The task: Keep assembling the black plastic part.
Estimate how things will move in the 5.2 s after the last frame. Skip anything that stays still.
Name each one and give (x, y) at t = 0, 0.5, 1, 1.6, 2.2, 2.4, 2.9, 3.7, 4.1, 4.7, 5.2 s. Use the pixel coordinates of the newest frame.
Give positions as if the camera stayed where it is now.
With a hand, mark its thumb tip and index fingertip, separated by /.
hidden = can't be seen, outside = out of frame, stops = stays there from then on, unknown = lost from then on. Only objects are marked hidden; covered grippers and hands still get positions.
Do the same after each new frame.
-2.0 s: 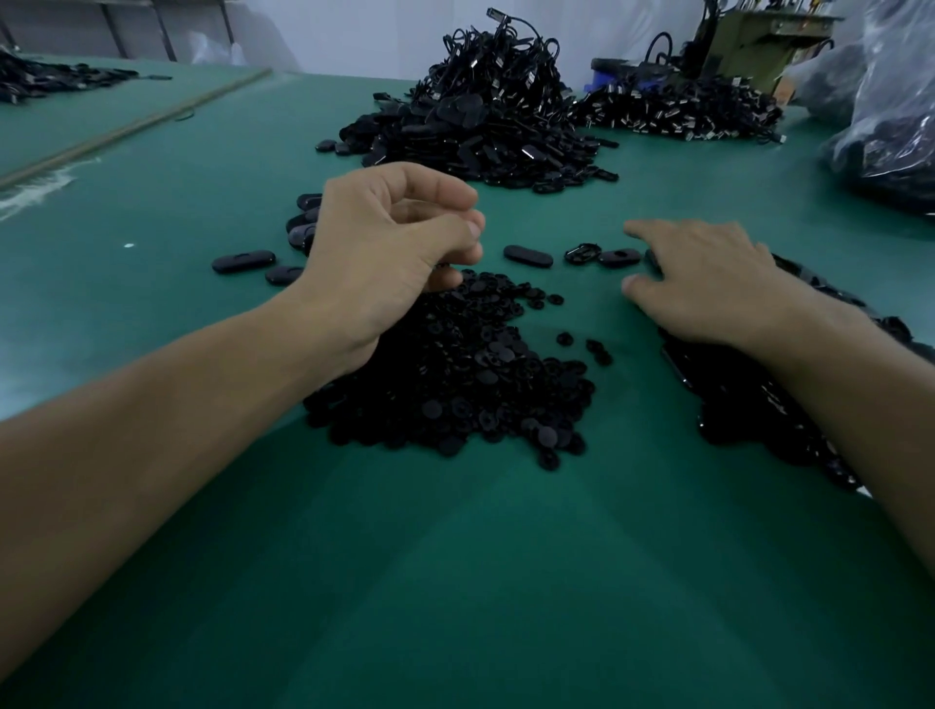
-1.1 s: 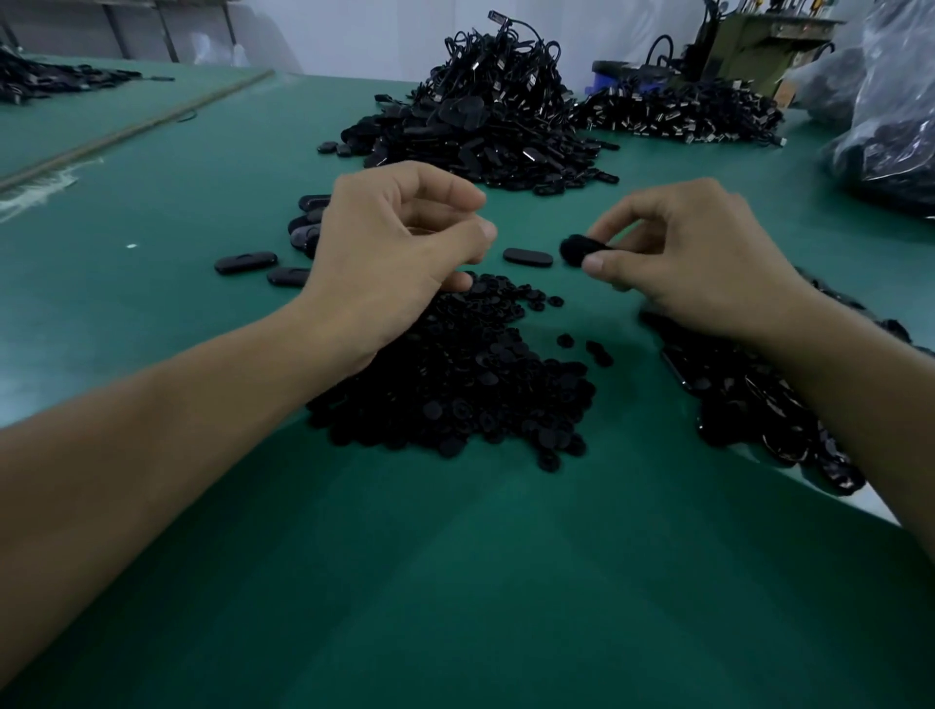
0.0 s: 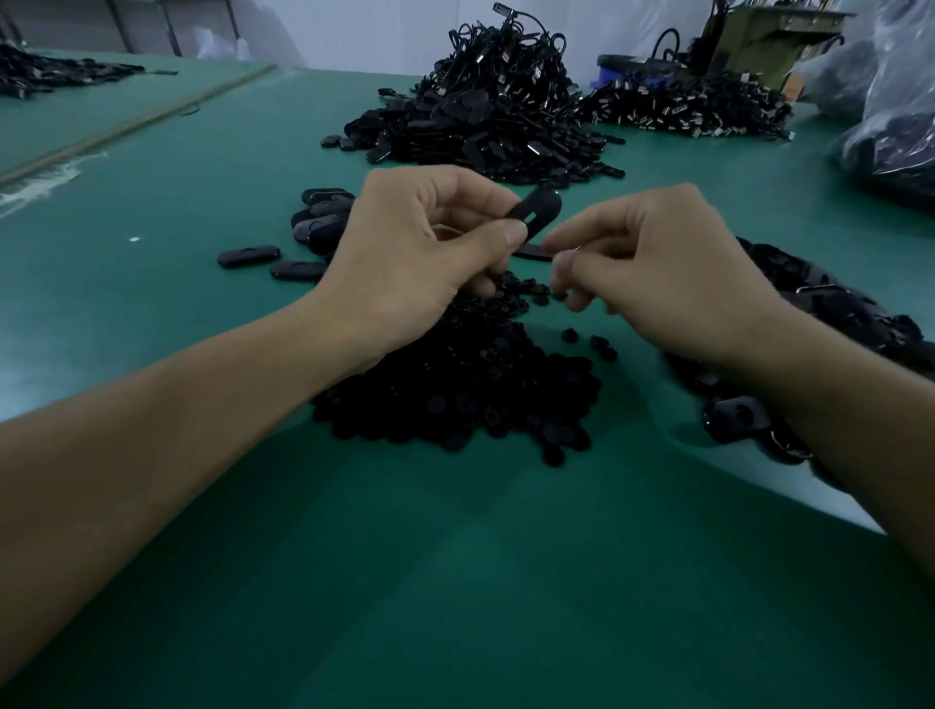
black oval plastic shell: (533, 213) (515, 237) (502, 235) (531, 243) (535, 245) (533, 248) (510, 251) (524, 248) (521, 252) (425, 220) (339, 223)
small round black button: (570, 335) (563, 334) (567, 231) (549, 230) hidden hidden hidden hidden hidden hidden hidden
left hand: (514, 235)/(517, 220) (495, 229)/(513, 204) (487, 244)/(484, 221) (516, 257)/(513, 231) (528, 268)/(531, 237) (532, 269)/(535, 239) (510, 256)/(521, 234) (525, 267)/(518, 236) (522, 268)/(514, 236) (422, 208)/(421, 197) (356, 217)/(353, 209)
right hand: (558, 263)/(542, 261) (549, 331)/(560, 333) (562, 231)/(575, 230) (550, 230)/(550, 222) (538, 256)/(553, 241) (537, 259)/(580, 245) (535, 266)/(550, 251) (534, 255)/(544, 252) (536, 259)/(542, 259) (656, 256)/(623, 231) (587, 268)/(576, 251)

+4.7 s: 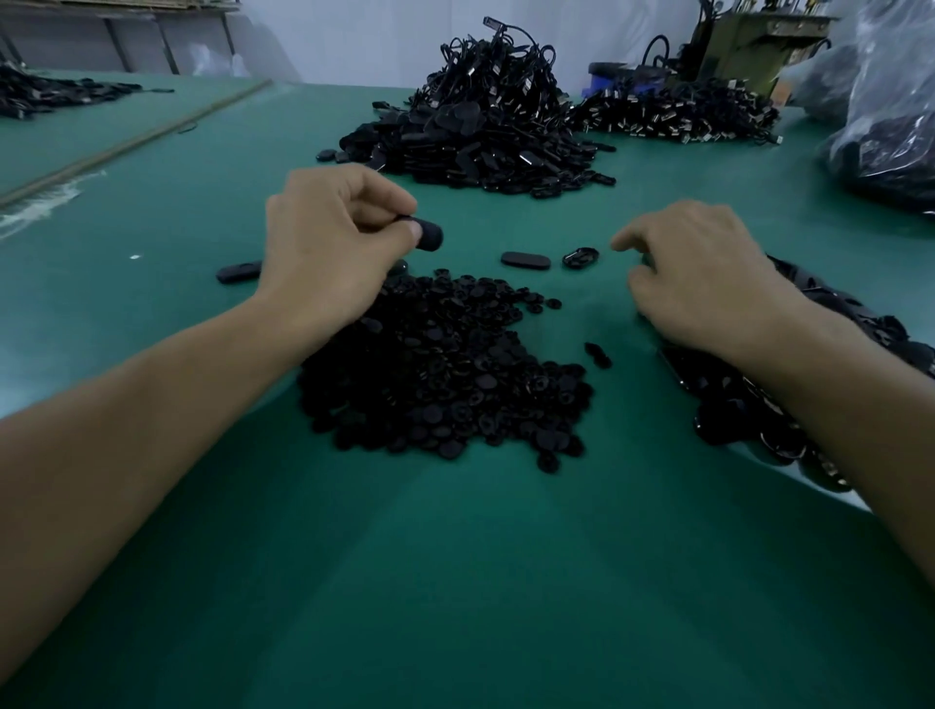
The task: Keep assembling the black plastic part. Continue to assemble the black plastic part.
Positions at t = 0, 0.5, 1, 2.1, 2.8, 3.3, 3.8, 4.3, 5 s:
black oval plastic shell: (419, 232) (335, 236) hidden hidden hidden hidden hidden hidden hidden
black oval plastic shell: (580, 259) (577, 265) (589, 261) (526, 259) (481, 248) (491, 250) (506, 242) (523, 241) (503, 238)
left hand: (416, 221)/(414, 211) (352, 230)/(349, 222) (348, 228)/(346, 218) (514, 258)/(500, 252) (473, 232)/(468, 222) (478, 243)/(474, 234) (499, 245)/(489, 233) (509, 253)/(506, 229) (522, 241)/(509, 219)
right hand: (646, 263)/(613, 239) (579, 276)/(568, 259) (608, 237)/(580, 231) (538, 241)/(523, 218) (518, 299)/(529, 307) (549, 236)/(538, 251) (520, 241)/(511, 240) (530, 238)/(563, 204) (532, 248)/(550, 243)

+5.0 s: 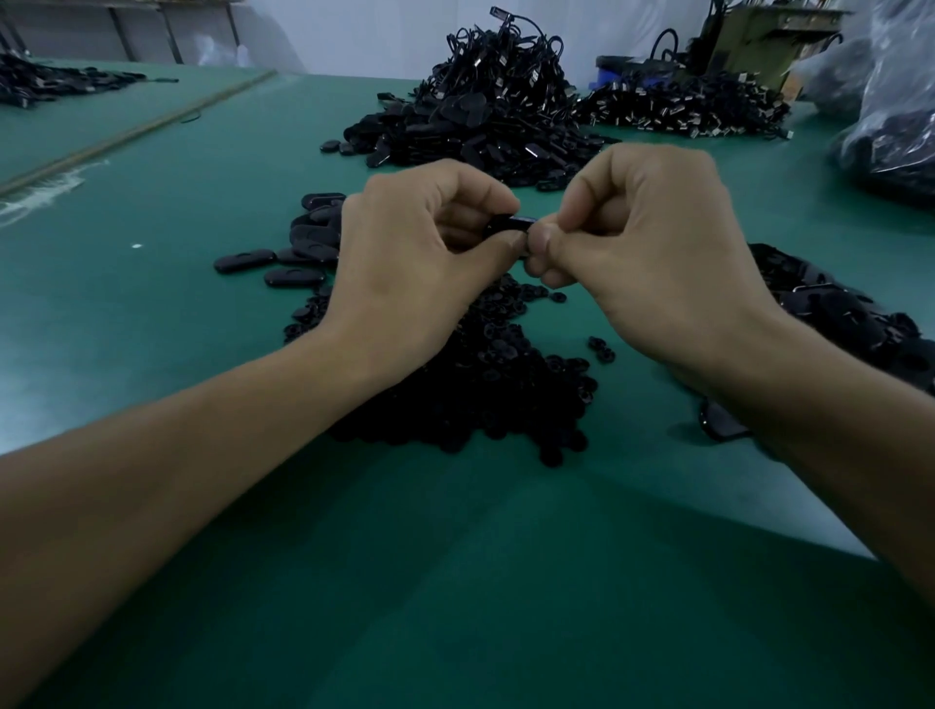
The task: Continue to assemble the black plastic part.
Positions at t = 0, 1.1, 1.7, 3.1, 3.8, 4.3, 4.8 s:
black oval plastic shell: (510, 227) (521, 236) (478, 235) hidden hidden hidden hidden
black oval plastic shell: hidden hidden hidden (550, 280) (554, 268) (521, 246) (500, 227)
left hand: (529, 229)/(516, 207) (519, 252)/(517, 224) (474, 238)/(472, 220) (454, 218)/(469, 220) (484, 233)/(487, 218) (501, 249)/(498, 231) (483, 228)/(483, 214)
right hand: (539, 237)/(558, 231) (531, 244)/(534, 234) (543, 250)/(517, 212) (563, 268)/(582, 272) (558, 287)/(552, 263) (542, 244)/(546, 201) (527, 297)/(533, 301)

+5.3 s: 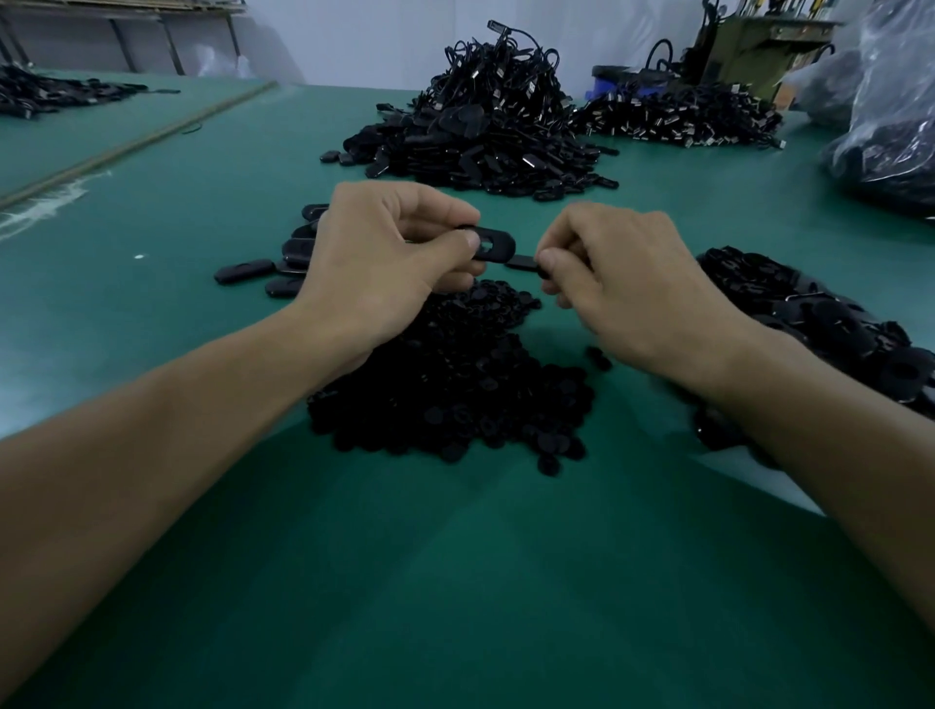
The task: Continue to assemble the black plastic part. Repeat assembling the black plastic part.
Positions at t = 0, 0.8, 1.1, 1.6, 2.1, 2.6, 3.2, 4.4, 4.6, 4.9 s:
black oval plastic shell: (488, 244) (515, 239) (522, 246) (500, 246) (516, 260) (520, 262) (519, 272) (332, 238) hidden hidden
small round black button: (542, 269) (525, 235) hidden hidden hidden hidden hidden hidden hidden hidden
left hand: (472, 243)/(475, 230) (512, 251)/(510, 230) (511, 265)/(516, 237) (503, 255)/(516, 226) (520, 276)/(515, 221) (520, 276)/(510, 243) (513, 278)/(512, 235) (359, 231)/(356, 219) (387, 229)/(392, 232) (473, 235)/(470, 234)
right hand: (549, 246)/(543, 265) (533, 242)/(533, 239) (531, 251)/(543, 236) (540, 260)/(540, 241) (531, 259)/(530, 250) (529, 263)/(541, 260) (528, 274)/(530, 265) (617, 302)/(621, 271) (610, 300)/(621, 275) (600, 274)/(596, 265)

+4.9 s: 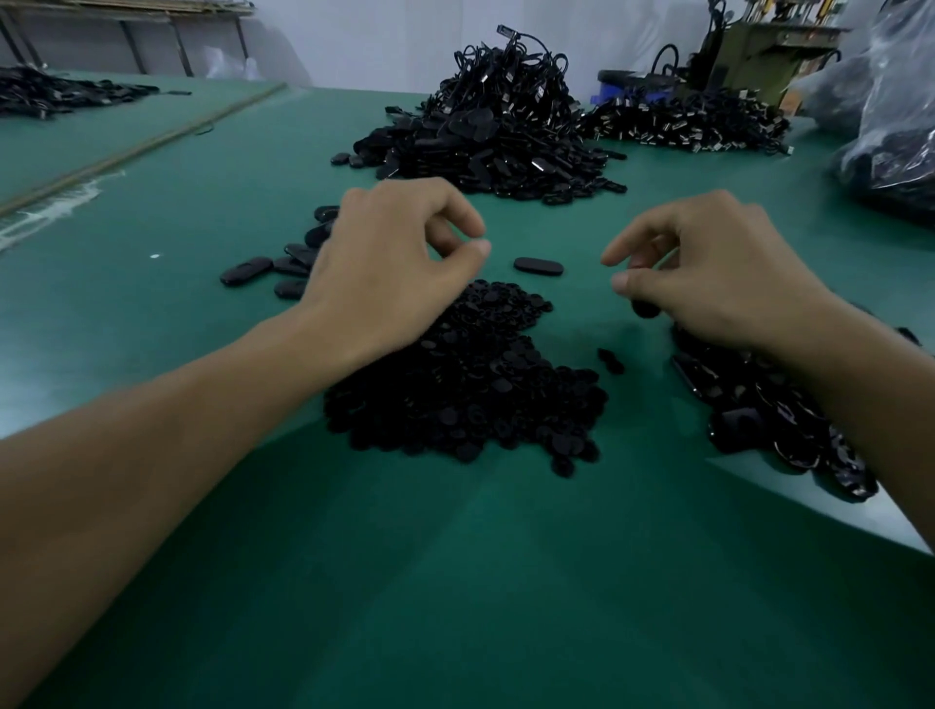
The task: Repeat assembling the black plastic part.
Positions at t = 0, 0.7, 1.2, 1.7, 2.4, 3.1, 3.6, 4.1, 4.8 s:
black oval plastic shell: (646, 301) (545, 252) (522, 231) (506, 241) (532, 261) (541, 258) (539, 255) (530, 256) (511, 263)
left hand: (486, 237)/(482, 236) (534, 238)/(538, 218) (503, 235)/(527, 212) (486, 241)/(502, 225) (509, 256)/(519, 237) (524, 265)/(536, 240) (532, 271)/(550, 238) (530, 264)/(540, 234) (514, 265)/(531, 237)
right hand: (610, 278)/(606, 268) (551, 271)/(554, 268) (570, 289)/(561, 294) (578, 354)/(604, 357) (550, 259)/(554, 245) (549, 252)/(560, 238) (553, 252)/(596, 244) (564, 256)/(565, 254) (555, 270)/(553, 263)

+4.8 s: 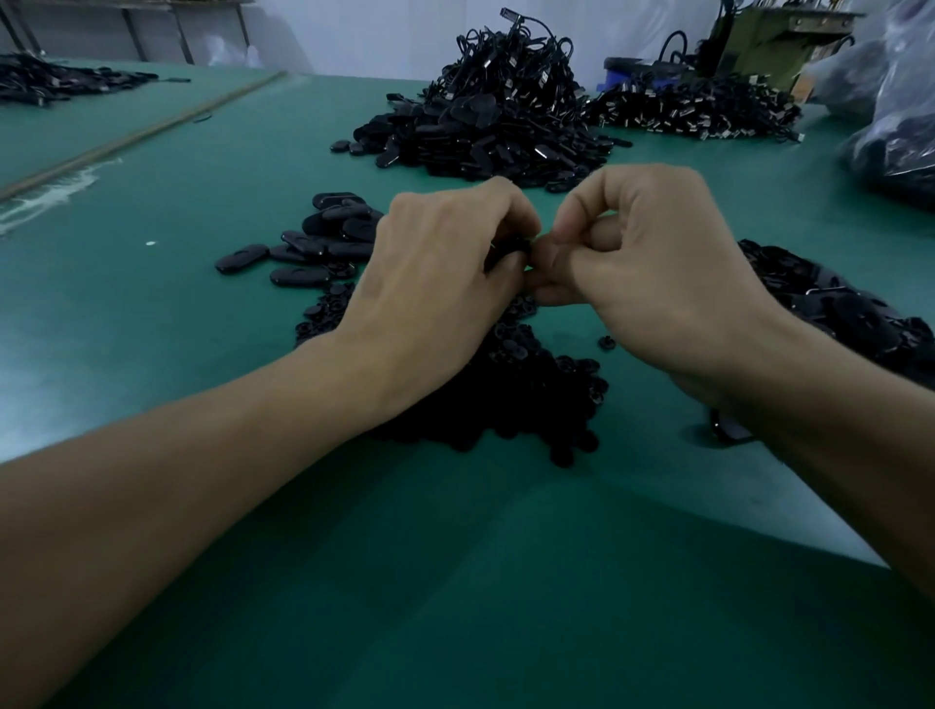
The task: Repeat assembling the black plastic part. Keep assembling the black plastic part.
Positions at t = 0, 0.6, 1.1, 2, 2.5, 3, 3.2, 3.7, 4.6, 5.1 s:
black oval plastic shell: (510, 249) (525, 241) (510, 245) (529, 244) (530, 251) (370, 218) (364, 228) hidden hidden hidden
black oval plastic shell: hidden hidden hidden hidden hidden hidden hidden (644, 301) (581, 255) (537, 244)
left hand: (514, 251)/(531, 221) (525, 249)/(527, 221) (512, 255)/(518, 233) (525, 258)/(528, 237) (534, 260)/(528, 250) (383, 212)/(382, 198) (382, 220)/(374, 209) (366, 226)/(368, 227) (457, 205)/(456, 217) (538, 247)/(536, 220)
right hand: (555, 256)/(553, 248) (549, 250)/(578, 237) (540, 256)/(561, 238) (544, 246)/(553, 246) (540, 257)/(548, 253) (678, 274)/(657, 288) (662, 294)/(697, 303) (653, 304)/(619, 306) (581, 249)/(575, 241) (559, 241)/(565, 236)

